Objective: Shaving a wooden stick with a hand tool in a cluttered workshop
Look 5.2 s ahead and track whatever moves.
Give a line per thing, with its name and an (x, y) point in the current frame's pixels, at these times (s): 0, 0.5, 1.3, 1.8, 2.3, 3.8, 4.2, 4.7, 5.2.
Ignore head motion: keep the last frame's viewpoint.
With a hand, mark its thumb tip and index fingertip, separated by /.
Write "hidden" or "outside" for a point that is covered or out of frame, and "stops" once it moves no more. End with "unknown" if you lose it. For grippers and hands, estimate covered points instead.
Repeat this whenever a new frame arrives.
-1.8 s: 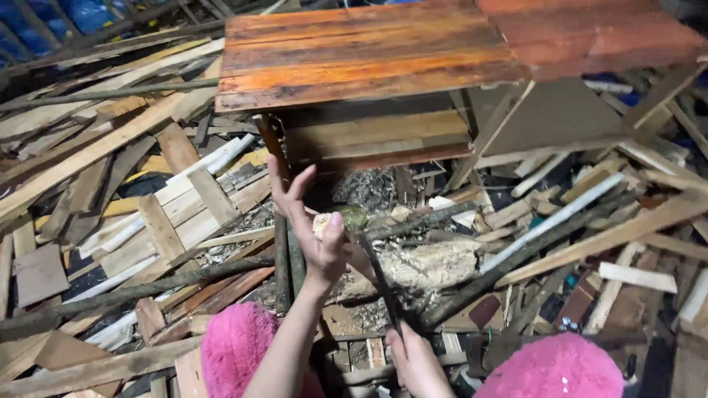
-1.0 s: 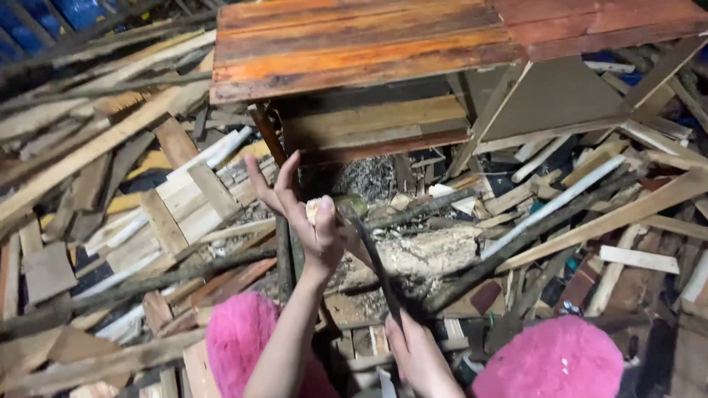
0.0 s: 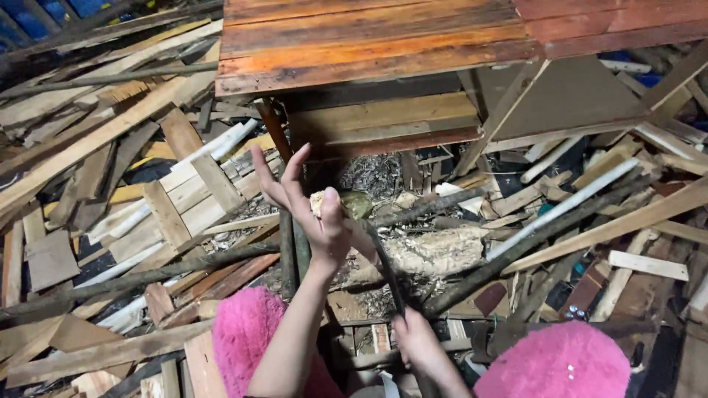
peeled wooden stick: (355, 234) (348, 232) (335, 231) (330, 227) (341, 231) (363, 250) (368, 252) (368, 241) (373, 237)
dark curved machete: (395, 294) (396, 300) (396, 293) (392, 287) (401, 290) (404, 303) stops
left hand: (333, 193)/(309, 150) (328, 187)/(314, 144) (306, 187)/(308, 146) (296, 185)/(310, 157) (308, 180)/(318, 171) (353, 201)/(362, 220) (354, 198)/(371, 209) (351, 195)/(368, 216) (357, 198)/(368, 228)
right hand: (398, 323)/(394, 330) (403, 323)/(400, 322) (400, 316)/(394, 319) (395, 308)/(393, 311) (401, 305)/(398, 319) (405, 337)/(400, 356) (408, 334)/(402, 352) (407, 330)/(403, 348) (409, 330)/(406, 346)

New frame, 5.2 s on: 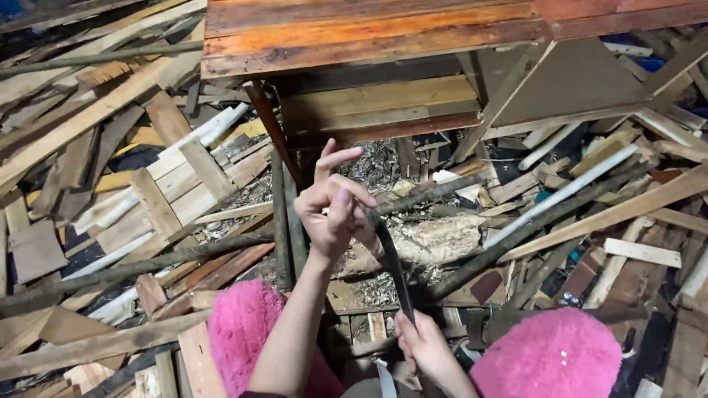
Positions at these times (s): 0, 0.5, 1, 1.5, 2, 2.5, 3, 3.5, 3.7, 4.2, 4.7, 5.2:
peeled wooden stick: (364, 230) (359, 222) (356, 220) (358, 216) (345, 217) (340, 218) (349, 220) (339, 213) (340, 212) (324, 206) (315, 209) (328, 216)
dark curved machete: (402, 292) (400, 294) (400, 299) (402, 295) (394, 290) (394, 292) (398, 292) (392, 287) (392, 290) (393, 282) (390, 278) (389, 276)
left hand: (346, 190)/(358, 221) (336, 183)/(349, 216) (328, 189)/(326, 129) (329, 182)/(319, 118) (305, 171)/(292, 114) (319, 183)/(300, 113) (315, 182)/(295, 162) (299, 176)/(281, 166) (293, 173)/(280, 165) (274, 163)/(261, 159) (259, 162)/(256, 156) (288, 164)/(303, 161)
right hand: (402, 319)/(399, 336) (403, 321)/(400, 336) (401, 328)/(398, 348) (402, 324)/(400, 343) (397, 311)/(393, 310) (397, 315)/(393, 324) (400, 314)/(397, 327) (394, 313)/(388, 310) (392, 305)/(389, 320) (394, 296)/(396, 311) (392, 293)/(394, 301) (390, 286)/(389, 301)

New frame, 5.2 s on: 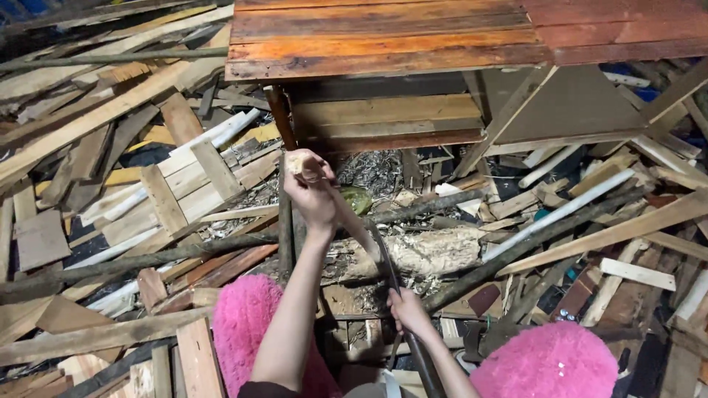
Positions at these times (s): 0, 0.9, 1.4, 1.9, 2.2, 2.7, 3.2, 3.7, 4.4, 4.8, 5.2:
peeled wooden stick: (343, 212) (351, 212) (363, 227) (374, 230) (374, 228) (377, 220) (373, 216) (369, 215) (370, 229) (370, 255) (371, 274)
dark curved machete: (393, 281) (396, 286) (401, 276) (402, 282) (402, 293) (401, 287) (402, 288) (402, 287) (410, 261) (426, 257) (412, 273)
left hand: (310, 160)/(322, 159) (323, 164)/(332, 163) (356, 193)/(345, 186) (371, 202)/(353, 181) (367, 207)/(356, 187) (371, 198)/(356, 178) (360, 199)/(353, 170) (353, 191)/(344, 168) (393, 174)/(382, 156) (396, 162)/(390, 181) (392, 187)/(385, 202)
right hand: (393, 291)/(392, 306) (400, 304)/(395, 315) (399, 296)/(398, 320) (402, 308)/(400, 332) (403, 314)/(403, 332) (400, 307)/(398, 325) (402, 312)/(400, 330) (399, 313)/(398, 333) (406, 277)/(389, 280) (416, 269)/(399, 275) (409, 290)/(400, 305)

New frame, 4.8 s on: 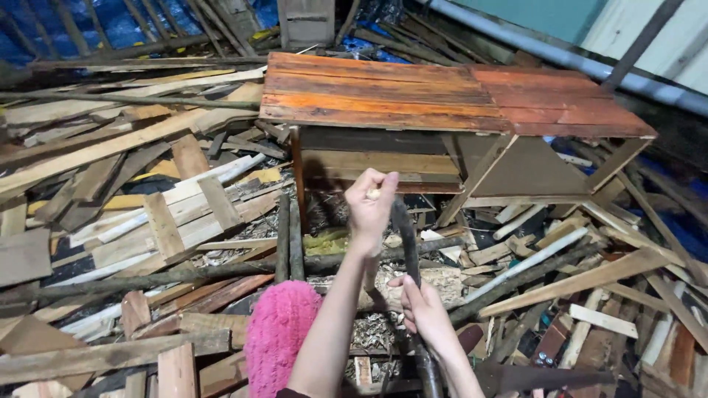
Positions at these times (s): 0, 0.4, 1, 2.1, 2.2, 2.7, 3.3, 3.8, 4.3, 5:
peeled wooden stick: (373, 252) (375, 266) (371, 268) (373, 252) (372, 256) (370, 246) (371, 242) (372, 240) (374, 234) (381, 238)
dark curved machete: (413, 270) (399, 289) (397, 290) (396, 296) (386, 297) (390, 297) (384, 293) (386, 298) stops
left hand: (396, 177)/(390, 193) (394, 194)/(387, 207) (399, 205)/(391, 216) (369, 199)/(365, 211) (361, 198)/(362, 212) (360, 196)/(358, 214) (357, 190)/(355, 210) (354, 199)/(352, 215) (357, 194)/(360, 208) (371, 201)/(371, 216)
right hand: (404, 280)/(389, 287) (397, 305)/(389, 320) (394, 302)/(388, 319) (393, 317)/(385, 334) (384, 313)/(382, 332) (388, 319)/(381, 335) (387, 317)/(379, 319) (384, 317)/(377, 328) (386, 315)/(379, 327) (386, 304)/(378, 315)

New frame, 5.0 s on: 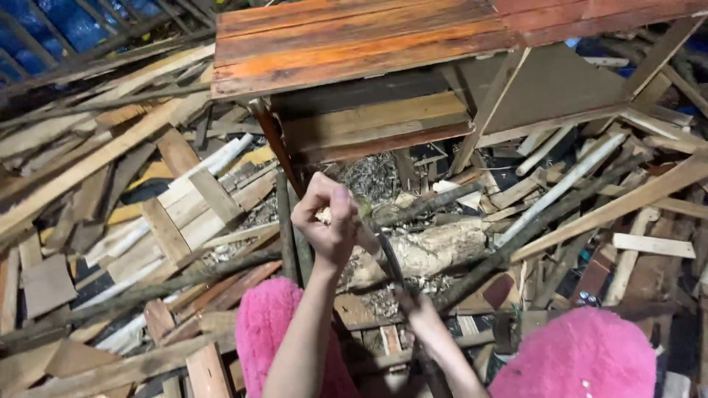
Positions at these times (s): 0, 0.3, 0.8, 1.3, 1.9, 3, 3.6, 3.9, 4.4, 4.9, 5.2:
peeled wooden stick: (364, 237) (360, 255) (367, 263) (372, 269) (351, 250) (350, 249) (362, 251) stops
dark curved machete: (400, 285) (405, 285) (412, 292) (417, 306) (400, 292) (396, 293) (401, 295) (399, 299) (399, 297) (398, 298) (400, 290)
left hand: (344, 193)/(349, 210) (370, 221)/(366, 235) (392, 237)/(386, 254) (396, 238)/(389, 259) (344, 212)/(347, 231) (325, 206)/(336, 223) (339, 207)/(345, 223) (338, 210)/(342, 227) (324, 213)/(334, 229) (325, 211)/(335, 227) (317, 210)/(330, 223)
right hand: (398, 290)/(393, 302) (410, 266)/(393, 265) (415, 263)/(397, 262) (404, 267)/(395, 258) (411, 293)/(385, 307) (410, 296)/(400, 321) (413, 291)/(401, 317) (410, 299)/(396, 327) (409, 291)/(400, 317) (406, 297)/(402, 321) (411, 291)/(406, 316)

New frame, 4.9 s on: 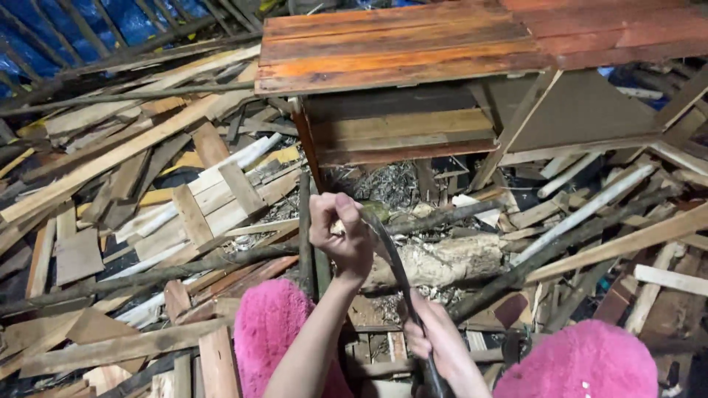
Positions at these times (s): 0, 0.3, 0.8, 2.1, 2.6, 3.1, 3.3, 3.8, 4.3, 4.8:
peeled wooden stick: (373, 240) (373, 241) (373, 242) (361, 235) (358, 223) (352, 225) (352, 235) (368, 251) (356, 253) (373, 246)
dark curved machete: (407, 294) (410, 289) (408, 288) (401, 287) (399, 282) (414, 286) (408, 291) (406, 302) (405, 299) (413, 299)
left hand: (343, 198)/(351, 215) (335, 197)/(347, 211) (343, 199)/(354, 214) (324, 188)/(335, 200) (323, 156)/(332, 166) (329, 179)/(340, 167) (323, 197)/(339, 182) (338, 247)/(354, 240) (339, 244)/(348, 218) (361, 245)/(367, 214)
right hand: (415, 294)/(409, 317) (421, 291)/(413, 314) (420, 292)/(410, 315) (409, 279)/(400, 299) (404, 267)/(398, 289) (415, 287)/(405, 299) (411, 288)/(405, 302) (415, 307)/(415, 327) (412, 305)/(406, 323) (419, 308)/(412, 324)

